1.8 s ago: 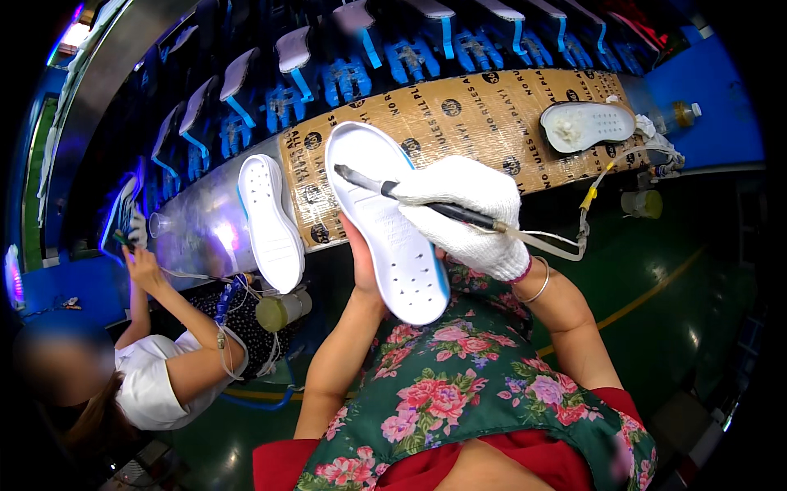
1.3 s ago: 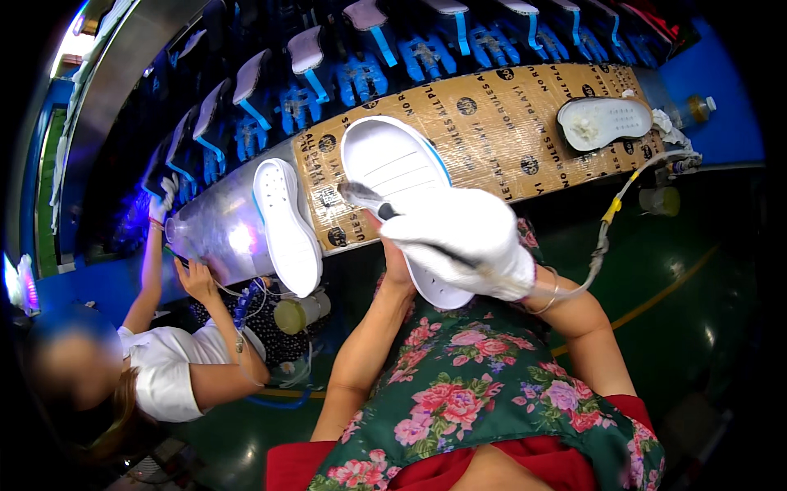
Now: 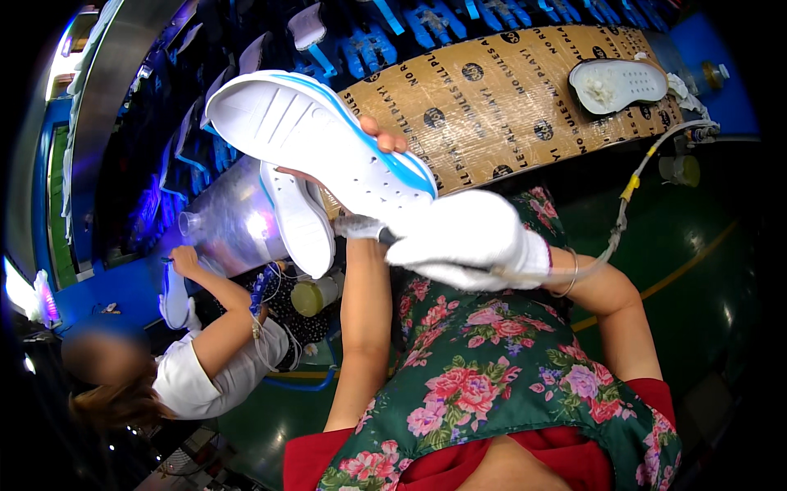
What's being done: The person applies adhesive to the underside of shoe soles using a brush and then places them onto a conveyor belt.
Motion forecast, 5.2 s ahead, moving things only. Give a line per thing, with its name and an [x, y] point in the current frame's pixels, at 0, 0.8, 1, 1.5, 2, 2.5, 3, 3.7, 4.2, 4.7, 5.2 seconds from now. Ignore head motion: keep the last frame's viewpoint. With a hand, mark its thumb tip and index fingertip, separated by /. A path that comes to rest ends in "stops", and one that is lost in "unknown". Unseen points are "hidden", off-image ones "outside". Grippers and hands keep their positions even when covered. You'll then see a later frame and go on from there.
adhesive brush with tube: [387, 233] [404, 204] [402, 245] [415, 210] [463, 156] [433, 154] [396, 142] [380, 163] [408, 149] [405, 188] [419, 206]
white sole with blue trim: [322, 141] [357, 113] [383, 119] [453, 150] [388, 95] [399, 187] [396, 161] [391, 145] [380, 138] [365, 132] [356, 122]
left hand: [275, 172]/[365, 124] [277, 119]/[389, 82] [308, 104]/[421, 97] [457, 110]/[455, 126] [353, 82]/[412, 73] [348, 196]/[400, 160] [363, 188]/[422, 135] [376, 179]/[434, 133] [353, 177]/[416, 123] [333, 164]/[408, 105] [312, 161]/[388, 87]
right hand: [409, 248]/[398, 238] [424, 234]/[408, 222] [425, 259]/[413, 247] [436, 234]/[424, 228] [481, 155]/[470, 141] [458, 147]/[446, 135] [424, 189]/[409, 155] [413, 190]/[403, 165] [427, 193]/[416, 169] [433, 210]/[422, 188] [441, 229]/[431, 217]

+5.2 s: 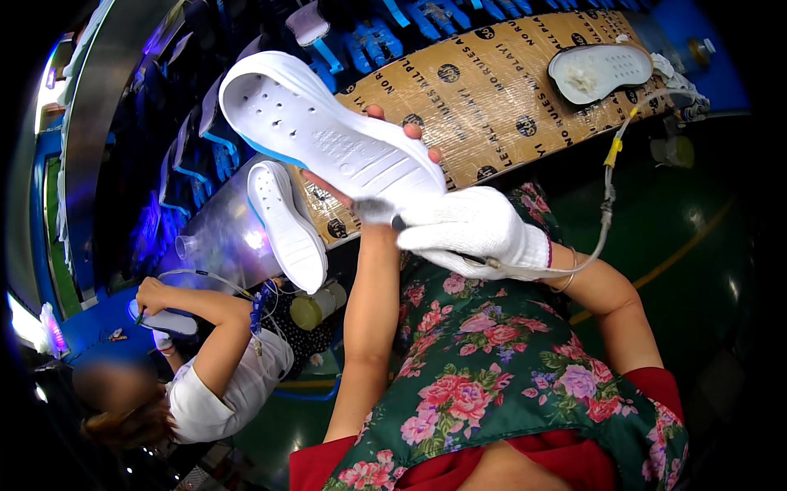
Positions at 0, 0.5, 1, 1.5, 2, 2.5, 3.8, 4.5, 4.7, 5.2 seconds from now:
adhesive brush with tube: [400, 221] [410, 204] [410, 251] [415, 231] [434, 130] [528, 134] [512, 146] [504, 151] [497, 149] [494, 147]
white sole with blue trim: [332, 141] [355, 120] [401, 122] [388, 115] [411, 151] [372, 126] hidden hidden hidden hidden
left hand: [294, 183]/[359, 103] [300, 156]/[402, 105] [296, 134]/[424, 111] [313, 129]/[410, 103] [357, 159]/[428, 135] [321, 205]/[394, 121] unknown
right hand: [424, 241]/[411, 232] [432, 242]/[420, 229] [443, 269]/[422, 263] [440, 232]/[429, 218] [460, 157]/[443, 146] [546, 137]/[542, 123] [526, 147]/[522, 138] [516, 150]/[514, 142] [509, 148]/[508, 140] [507, 147]/[505, 138]

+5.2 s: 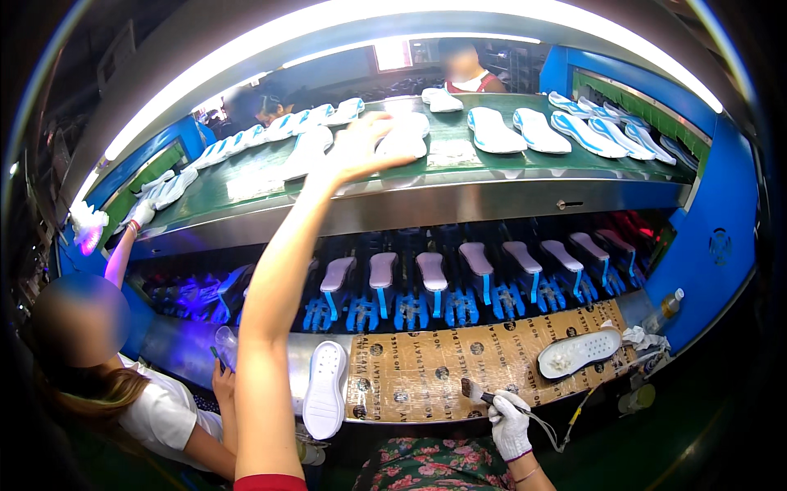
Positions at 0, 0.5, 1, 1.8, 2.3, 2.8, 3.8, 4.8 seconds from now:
adhesive brush with tube: [488, 398] [487, 394] [511, 372] [439, 390] [433, 366] [422, 376] [400, 419] [409, 418]
white sole with blue trim: [403, 135] [359, 139] [327, 196] [422, 427] [421, 401] [413, 401] [380, 363] [440, 375]
left hand: [401, 152]/[401, 125] [384, 153]/[380, 140] [300, 212]/[284, 200] [389, 405]/[443, 413] [383, 389]/[426, 370] [372, 389]/[420, 374] [333, 359]/[405, 361] [424, 344]/[453, 364]
right hand: [497, 399]/[498, 393] [497, 395]/[497, 390] [524, 371]/[522, 364] [450, 400]/[448, 389] [441, 387]/[437, 374] [430, 399]/[425, 388] [411, 439]/[403, 429] [417, 439]/[414, 433]

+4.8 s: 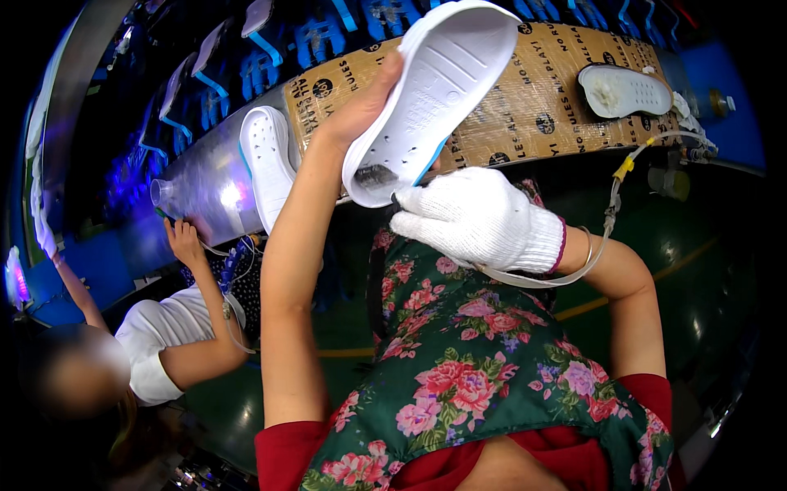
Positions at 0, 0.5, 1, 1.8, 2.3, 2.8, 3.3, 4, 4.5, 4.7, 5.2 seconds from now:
adhesive brush with tube: [398, 196] [415, 181] [467, 100] [439, 138] [389, 91] [376, 125] [409, 116] [405, 159] [425, 155] [417, 201] [428, 177]
white sole with blue trim: [430, 104] [438, 131] [423, 122] [392, 125] [377, 110] [375, 111] [371, 104] [360, 81] [379, 63] [400, 61] [461, 71]
left hand: [386, 55]/[447, 85] [467, 89]/[450, 95] [395, 94]/[447, 100] [342, 154]/[415, 95] [365, 164]/[430, 116] [360, 157]/[423, 112] [348, 145]/[422, 93] [308, 117]/[406, 66] [298, 99]/[420, 46] [304, 80]/[442, 54] [329, 60]/[449, 58]
right hand: [422, 231]/[414, 224] [438, 205]/[427, 193] [485, 109]/[480, 96] [463, 170]/[457, 143] [412, 153]/[393, 110] [412, 159]/[402, 122] [424, 164]/[417, 135] [430, 190]/[418, 172] [443, 194]/[437, 176] [446, 217]/[438, 201] [449, 214]/[438, 202]

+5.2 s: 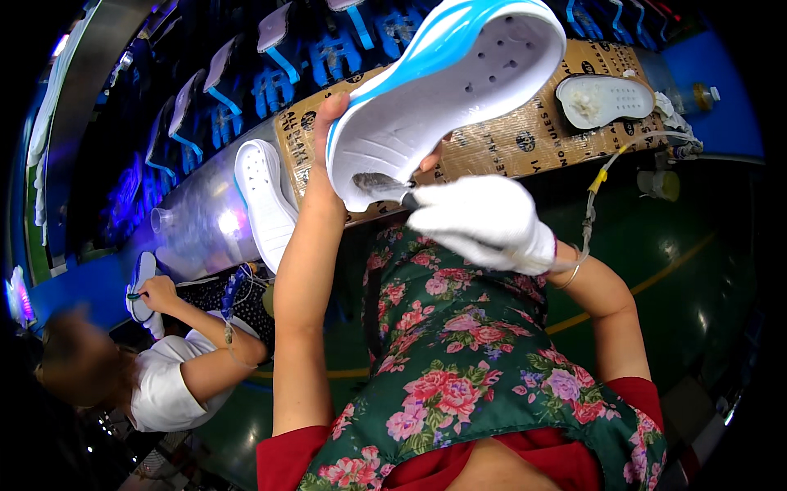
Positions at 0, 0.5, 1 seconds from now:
adhesive brush with tube: [409, 200] [442, 139] [587, 130]
white sole with blue trim: [437, 98] [406, 113] [370, 4]
left hand: [315, 94]/[426, 86] [338, 113]/[413, 97] [218, 182]/outside
right hand: [431, 235]/[419, 224] [461, 163]/[456, 144] [596, 144]/[596, 126]

